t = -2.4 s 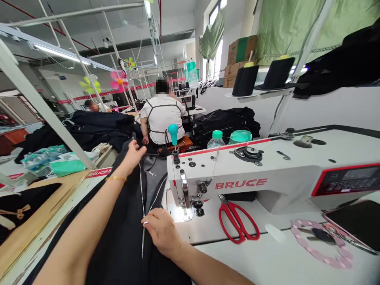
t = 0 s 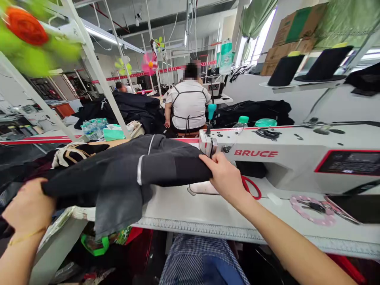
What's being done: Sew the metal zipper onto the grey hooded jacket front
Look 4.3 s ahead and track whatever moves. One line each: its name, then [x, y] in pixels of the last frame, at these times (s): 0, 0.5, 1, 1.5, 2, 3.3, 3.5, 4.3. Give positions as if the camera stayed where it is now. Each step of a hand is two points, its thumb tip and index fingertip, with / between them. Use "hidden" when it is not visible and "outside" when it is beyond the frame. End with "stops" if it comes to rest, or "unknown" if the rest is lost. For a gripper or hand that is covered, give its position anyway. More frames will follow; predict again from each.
grey hooded zip jacket: [131, 168] [155, 189] [153, 194] [150, 192] [150, 189] [155, 192] stops
left hand: [61, 186]/[57, 183] [91, 241]/[91, 234] [89, 254]/[99, 252] [110, 241]/[119, 224] unknown
right hand: [212, 173]/[197, 160] [227, 208]/[217, 190] [240, 231]/[224, 208] [180, 198]/[176, 189] [204, 209]/[198, 194] [203, 232]/[195, 240] [210, 218]/[196, 216] [216, 217]/[202, 211]

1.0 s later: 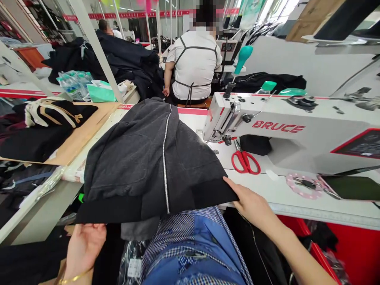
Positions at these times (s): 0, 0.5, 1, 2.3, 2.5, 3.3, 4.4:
grey hooded zip jacket: [151, 162] [147, 160] [149, 157] [155, 161] [155, 160] [155, 162] [159, 160]
left hand: [86, 214]/[97, 212] [107, 203]/[115, 189] unknown
right hand: [235, 199]/[224, 179] [180, 168]/[176, 159] [207, 179]/[203, 165] [203, 199]/[194, 206] [211, 188]/[196, 185] [217, 187]/[204, 181] [186, 191]/[184, 180]

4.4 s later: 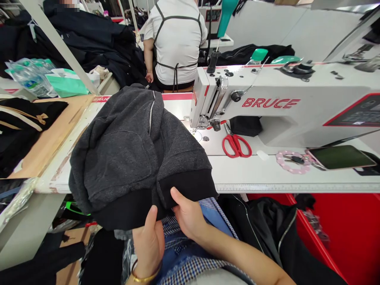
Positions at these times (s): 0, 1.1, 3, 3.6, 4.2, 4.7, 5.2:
grey hooded zip jacket: [140, 158] [139, 159] [129, 163] stops
right hand: [173, 189]/[173, 176] [171, 201]/[170, 186] [145, 204]/[146, 193] [143, 210]/[149, 199] [151, 205]/[150, 199] [150, 205]/[152, 198] [147, 205]/[146, 200]

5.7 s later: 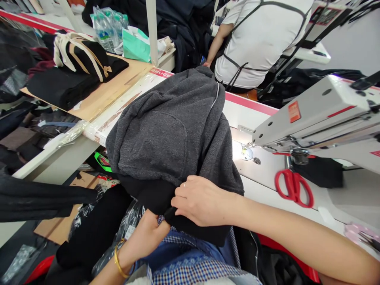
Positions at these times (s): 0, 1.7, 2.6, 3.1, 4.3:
grey hooded zip jacket: [177, 150] [176, 150] [174, 151] [172, 151] [162, 156]
left hand: [169, 217]/[175, 200] [174, 211]/[173, 198] [161, 213]/[147, 199] [159, 216]/[165, 212] [158, 211]/[160, 215]
right hand: [176, 212]/[180, 207] [185, 194]/[194, 196] [176, 194]/[183, 190] [177, 192]/[181, 189] [175, 221]/[165, 216]

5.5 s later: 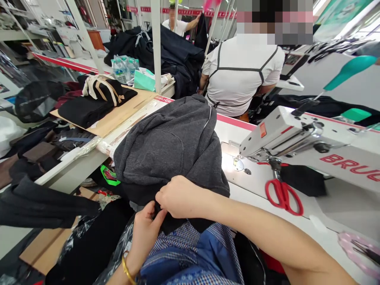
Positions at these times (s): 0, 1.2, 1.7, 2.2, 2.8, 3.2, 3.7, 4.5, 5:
grey hooded zip jacket: [172, 158] [171, 160] [173, 156] [172, 159] [176, 166] [175, 168] [175, 170] [173, 164] [180, 167]
left hand: [165, 208]/[162, 210] [165, 220]/[156, 207] [164, 216]/[152, 204] [167, 222]/[156, 207] [138, 193]/[145, 187] [96, 185]/[105, 173] [113, 201]/[123, 187] unknown
right hand: [165, 203]/[166, 203] [180, 199]/[183, 200] [178, 194]/[181, 197] [184, 192]/[183, 199] [151, 194]/[148, 177] [180, 168]/[175, 158] [198, 184]/[196, 171] [235, 220]/[221, 202] unknown

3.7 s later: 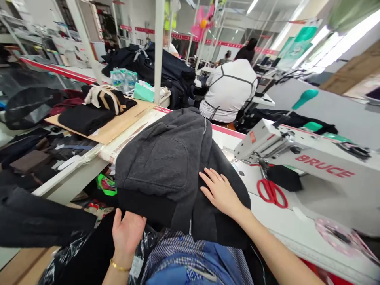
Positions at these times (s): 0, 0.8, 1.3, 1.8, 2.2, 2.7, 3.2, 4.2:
grey hooded zip jacket: [181, 174] [180, 168] [187, 170] [194, 172] [189, 169] [187, 163] [190, 165] [190, 167]
right hand: [203, 186]/[199, 174] [239, 215]/[225, 201] unknown

